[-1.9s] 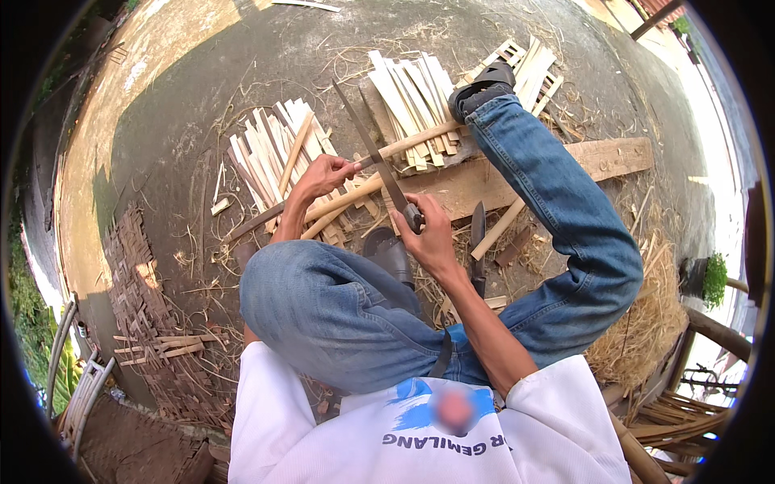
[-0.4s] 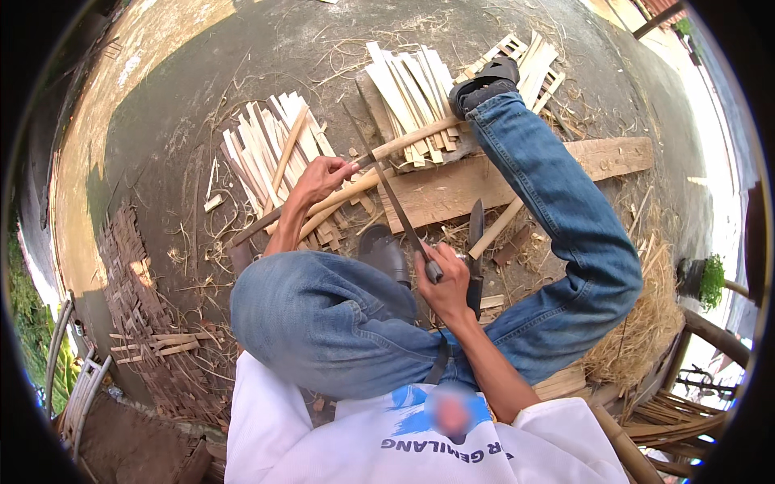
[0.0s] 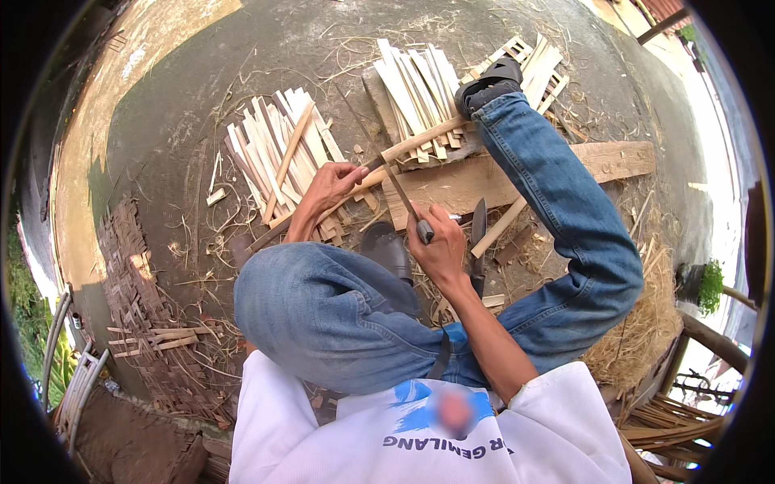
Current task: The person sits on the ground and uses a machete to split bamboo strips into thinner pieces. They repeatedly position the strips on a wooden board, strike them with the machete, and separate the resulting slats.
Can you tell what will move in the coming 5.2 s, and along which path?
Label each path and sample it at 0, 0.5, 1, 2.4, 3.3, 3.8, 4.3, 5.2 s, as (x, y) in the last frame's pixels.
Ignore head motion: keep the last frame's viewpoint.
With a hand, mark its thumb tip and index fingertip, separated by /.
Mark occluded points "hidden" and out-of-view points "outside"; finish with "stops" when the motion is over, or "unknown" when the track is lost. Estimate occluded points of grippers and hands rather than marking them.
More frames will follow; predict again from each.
hand saw: (403, 197) (417, 219) (426, 222) (442, 205) (429, 214) (425, 210) (448, 232) (577, 221)
tan bamboo piece: (423, 138) (423, 138) (423, 138) (423, 138) (423, 138) (423, 138) (423, 138) (442, 188)
pair of long bamboo strips, dark and tan: (306, 207) (303, 199) (319, 180) (328, 180) (344, 171) (299, 188) (357, 184) (357, 184)
left hand: (367, 169)/(360, 185) (359, 158)/(352, 176) (352, 139)/(343, 157) (353, 132)/(351, 150) (351, 135)/(353, 149) (234, 144)/(251, 147) (324, 151)/(313, 148) (344, 166)/(353, 167)
right hand: (410, 218)/(410, 202) (435, 258)/(435, 242) (425, 251)/(428, 234) (447, 239)/(449, 224) (425, 239)/(429, 226) (432, 238)/(437, 229) (470, 281)/(472, 268) (558, 232)/(573, 220)

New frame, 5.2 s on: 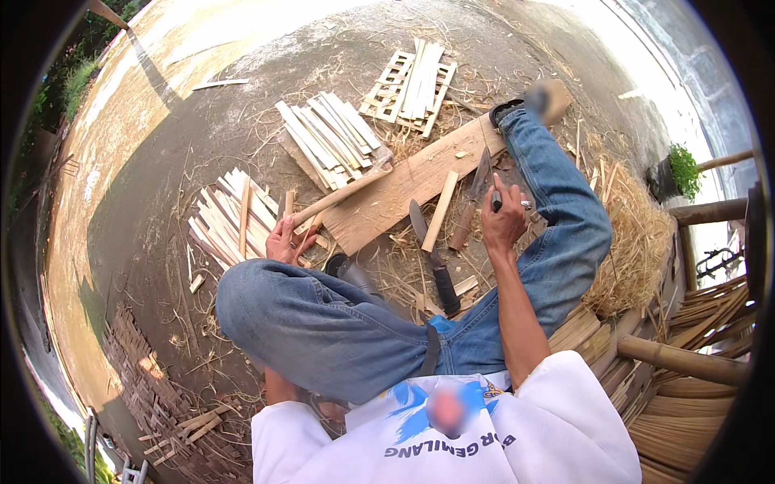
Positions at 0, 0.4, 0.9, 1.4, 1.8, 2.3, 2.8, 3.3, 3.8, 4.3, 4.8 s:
hand saw: (498, 175) (473, 176) (473, 192) stops
tan bamboo piece: (341, 194) (379, 196) (364, 205) (352, 212) (351, 207) (350, 207) (349, 209) (349, 209) (350, 209) (375, 192) (374, 173)
short pale bamboo slat: (440, 211) (440, 211) (441, 184) (357, 211) (350, 205) (348, 206) (348, 207) (348, 208) (349, 209) (380, 180) (378, 173)
left hand: (287, 217)/(297, 216) (323, 198)/(331, 201) (313, 197)/(317, 202) (313, 196)/(326, 197) (329, 202)/(316, 192) (328, 201)/(316, 194) (328, 202)/(317, 196) (328, 203)/(318, 196) (327, 194)/(319, 185) (326, 189)/(320, 186) (340, 214)/(339, 201)
right hand: (489, 195)/(497, 177) (462, 235)/(468, 203) (429, 217)/(441, 204) (385, 238)/(381, 216) (381, 229)/(374, 207) (374, 233)/(369, 212) (373, 234)/(367, 213) (373, 234)/(367, 213) (365, 225)/(364, 218) (379, 184)/(375, 188) (375, 178)/(375, 182)

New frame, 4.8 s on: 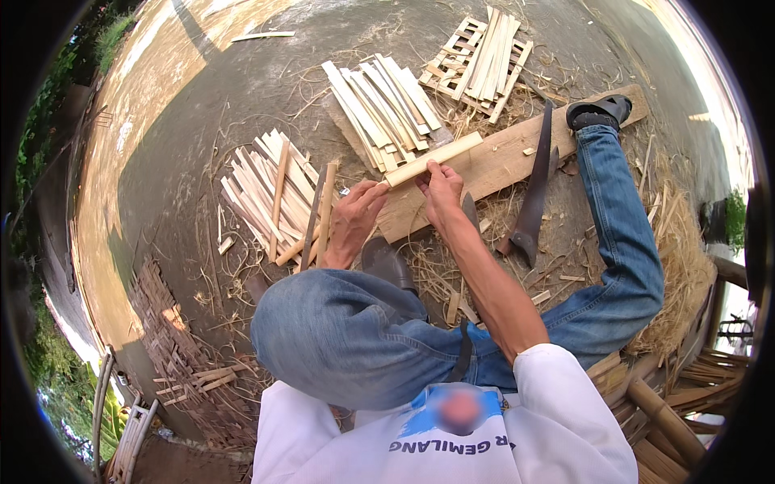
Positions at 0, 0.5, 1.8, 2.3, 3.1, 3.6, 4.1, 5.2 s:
hand saw: (534, 194) (534, 194) (534, 194) (534, 194) (535, 184) (544, 195) (536, 177) (412, 225)
tan bamboo piece: (430, 162) (424, 158) (418, 163) (415, 165) (410, 148) (412, 152) (417, 150) (410, 159)
short pale bamboo slat: (434, 159) (425, 153) (483, 183) stops
left hand: (385, 200)/(386, 186) (379, 198)/(379, 186) (379, 205)/(381, 193) (376, 208)/(376, 196) (368, 192)/(368, 184) (370, 189)/(370, 181) (374, 184)/(375, 178) (368, 190)/(370, 183)
right hand: (429, 160)/(428, 164) (422, 158)/(422, 162) (433, 167)/(447, 147) (424, 159)/(434, 149) (516, 231)/(532, 228) (526, 237)/(539, 232) (556, 238)/(565, 226) (442, 260)/(438, 242)

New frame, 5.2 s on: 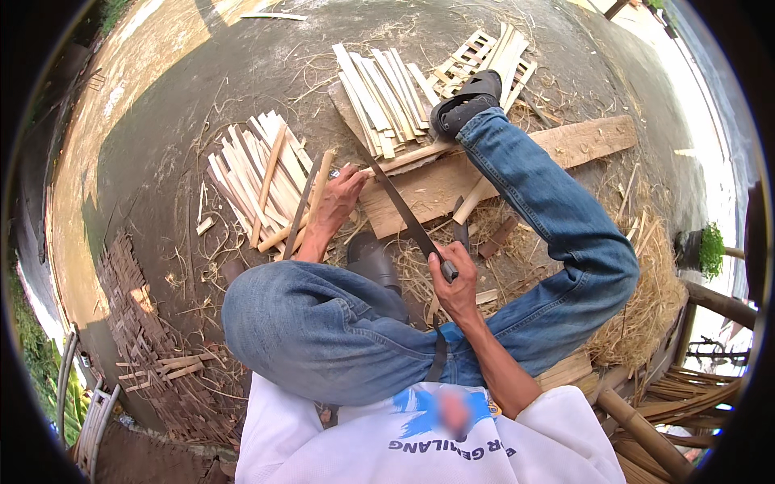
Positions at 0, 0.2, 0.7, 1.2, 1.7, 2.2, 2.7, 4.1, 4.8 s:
hand saw: (409, 220) (412, 220) (408, 223) (404, 227) (399, 243) (402, 242) (394, 230) (390, 217) (393, 208)
right hand: (434, 258)/(432, 241) (434, 258)/(432, 241) (431, 258)/(431, 245) (426, 268)/(425, 249) (420, 286)/(415, 260) (424, 290)/(419, 264) (414, 271)/(408, 244) (407, 260)/(404, 233) (424, 262)/(424, 235)

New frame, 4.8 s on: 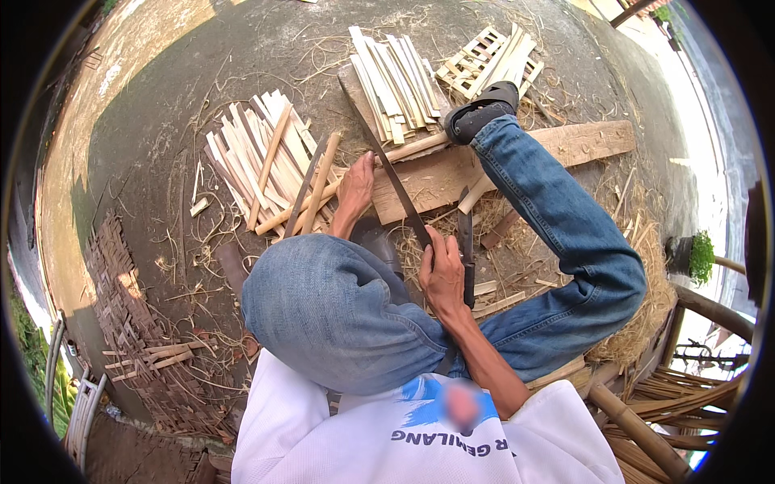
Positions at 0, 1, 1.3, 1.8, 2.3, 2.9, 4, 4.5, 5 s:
hand saw: (402, 194) (397, 194) (398, 195) (423, 193) (412, 194) (406, 195) (401, 202) (393, 185) (400, 213)
right hand: (429, 251)/(431, 223) (421, 253)/(417, 218) (423, 259)/(422, 225) (471, 203)/(448, 199) (434, 230)/(430, 225) (427, 237)/(438, 242) (419, 251)/(428, 258) (410, 231)/(420, 238) (418, 255)/(428, 260)

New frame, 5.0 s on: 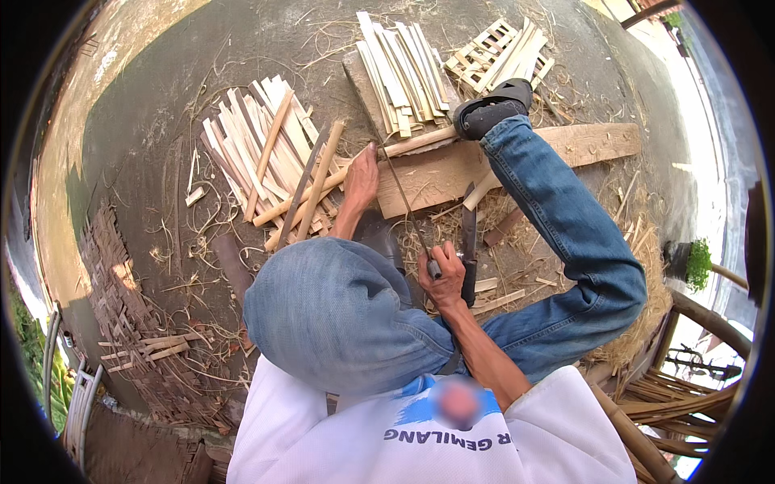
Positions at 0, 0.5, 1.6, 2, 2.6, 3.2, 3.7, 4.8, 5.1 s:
hand saw: (406, 206) (400, 183) (392, 161) (393, 165) (409, 211) (400, 194) (408, 217) (405, 184) (468, 150)
tan bamboo piece: (419, 142) (420, 140) (423, 143) (422, 142) (418, 145) (416, 144) (415, 144) (419, 132) (405, 135)
left hand: (371, 142)/(374, 161) (372, 143)/(375, 162) (373, 147)/(376, 164) (376, 146)/(380, 161) (372, 150)/(375, 167) (369, 148)/(370, 168) (367, 148)/(370, 170) (370, 125)/(371, 152) (371, 128)/(374, 151)
right hand: (422, 249)/(432, 255) (415, 228)/(426, 233) (412, 213)/(421, 218) (413, 213)/(422, 217) (425, 251)/(434, 256) (410, 233)/(419, 232) (421, 251)/(431, 254) (417, 225)/(428, 231) (496, 202)/(492, 209)

